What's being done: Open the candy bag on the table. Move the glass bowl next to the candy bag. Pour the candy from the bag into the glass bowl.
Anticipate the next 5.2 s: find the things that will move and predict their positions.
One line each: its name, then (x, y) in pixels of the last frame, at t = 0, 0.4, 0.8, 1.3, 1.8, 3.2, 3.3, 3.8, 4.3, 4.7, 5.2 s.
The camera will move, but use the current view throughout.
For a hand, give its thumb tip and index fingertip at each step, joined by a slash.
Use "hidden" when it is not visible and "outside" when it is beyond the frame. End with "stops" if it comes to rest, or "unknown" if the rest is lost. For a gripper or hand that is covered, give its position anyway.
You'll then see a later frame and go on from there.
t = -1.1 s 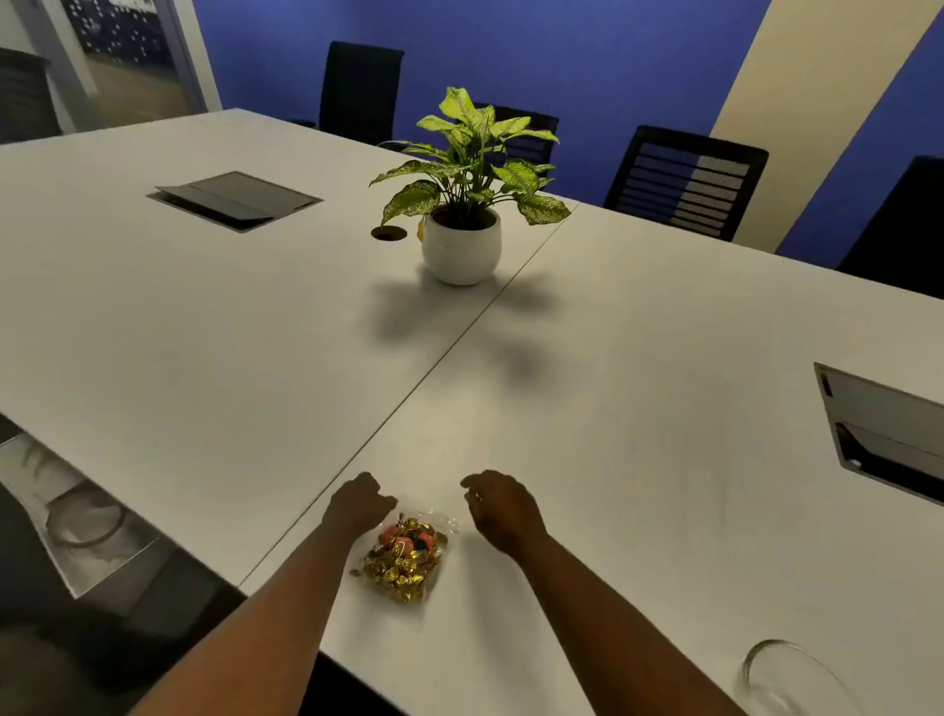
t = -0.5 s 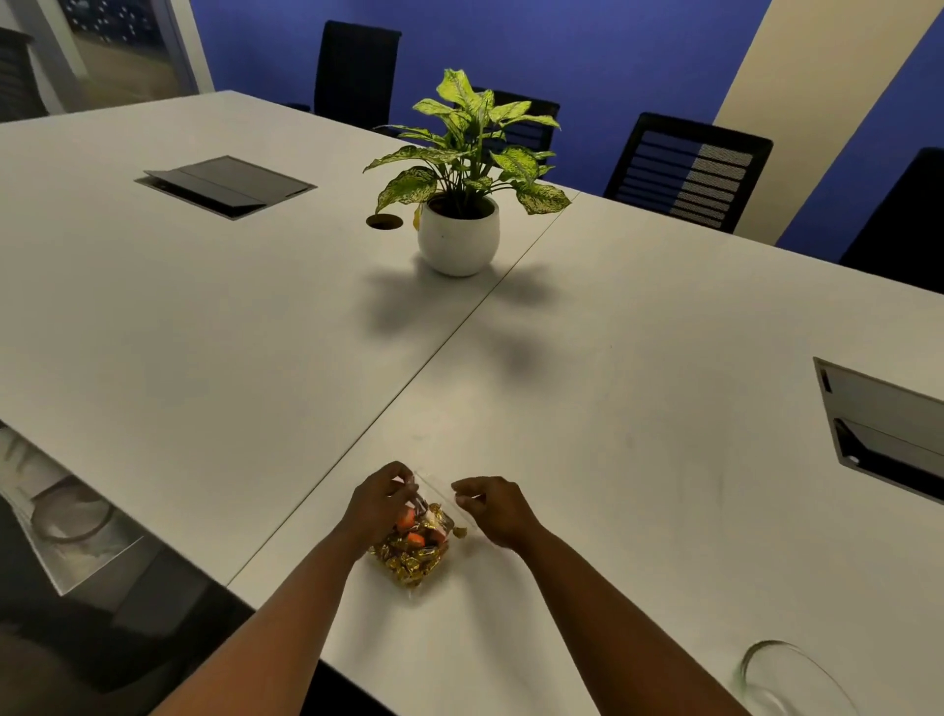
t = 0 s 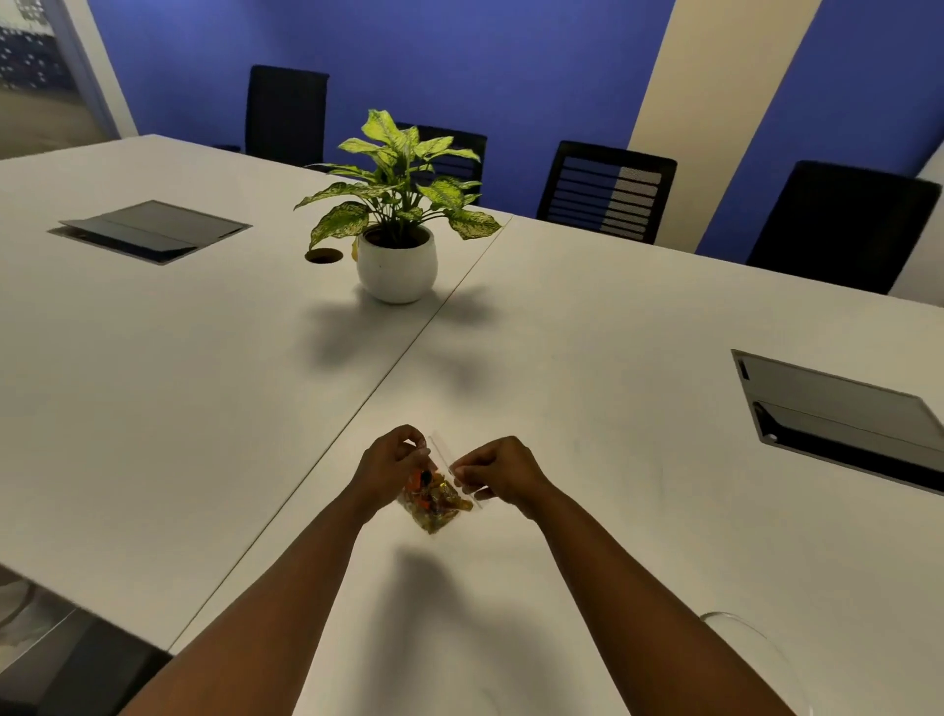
clear plastic candy bag: (435, 492) (516, 488) (559, 491) (581, 505) (587, 495) (572, 485) (584, 482) (659, 495) (653, 538) (643, 542) (621, 470)
clear glass bowl: (755, 664) (755, 664) (755, 664) (755, 664) (755, 664) (634, 563) stops
gold and orange wrapped candies: (434, 500) (518, 495) (561, 501) (587, 515) (592, 506) (577, 491) (590, 488) (684, 504) (667, 547) (646, 567) (641, 570)
left hand: (426, 451)/(426, 456) (507, 430)/(493, 463) (554, 448)/(557, 477) (572, 474)/(562, 486) (576, 462)/(583, 481) (570, 450)/(570, 467) (580, 443)/(584, 458) (633, 458)/(638, 465) (605, 537)/(628, 520) (611, 534)/(622, 519) (600, 476)/(612, 481)
right hand: (457, 474)/(455, 471) (512, 459)/(516, 460) (562, 462)/(570, 467) (608, 470)/(599, 473) (627, 479)/(628, 486) (645, 560)/(658, 577) (656, 521)/(675, 557) (681, 494)/(667, 489) (668, 550)/(675, 512) (675, 531)/(662, 514) (691, 457)/(695, 442)

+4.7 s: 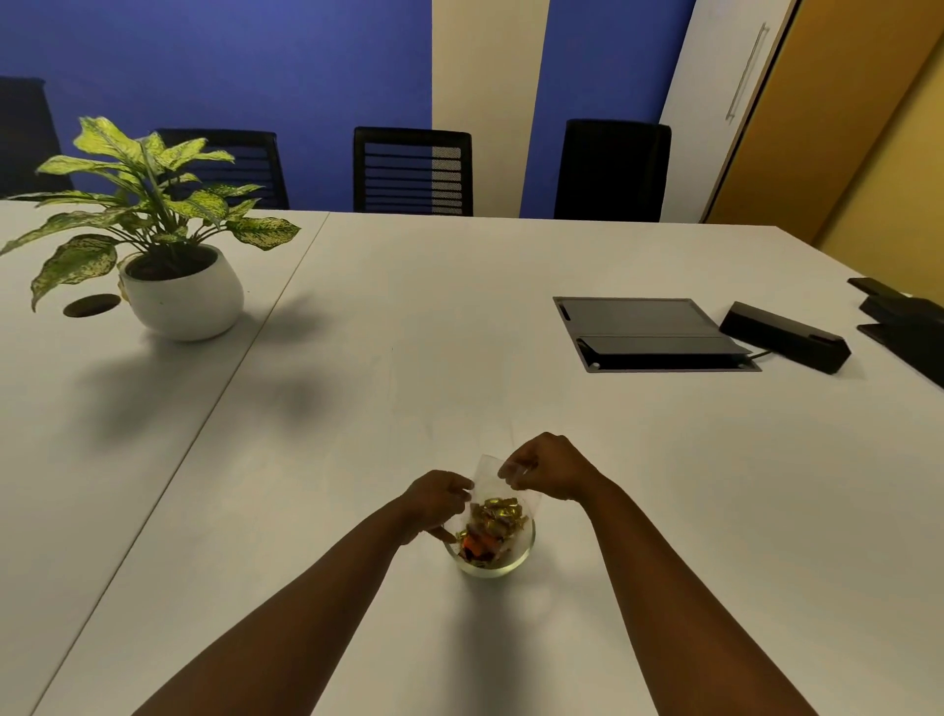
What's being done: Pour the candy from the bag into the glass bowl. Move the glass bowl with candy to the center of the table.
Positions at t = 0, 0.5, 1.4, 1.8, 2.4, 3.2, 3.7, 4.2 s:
clear plastic candy bag: (499, 502) (458, 445) (395, 530) (396, 542) (396, 542) hidden hidden hidden
clear glass bowl: (491, 537) (491, 537) (483, 532) (472, 489) (454, 398) (451, 317) stops
gold and orange wrapped candies: (491, 530) (487, 535) (483, 533) (471, 488) (454, 394) (450, 312) stops
left hand: (459, 511)/(471, 490) (432, 461)/(442, 462) (366, 538)/(361, 548) (382, 453)/(388, 454) (417, 387)/(436, 399) (422, 310)/(438, 322) (417, 307)/(431, 319) (418, 309)/(430, 320)
right hand: (514, 484)/(501, 472) (504, 414)/(509, 398) (517, 541)/(518, 530) (501, 512)/(506, 490) (488, 400)/(486, 406) (479, 313)/(473, 325) stops

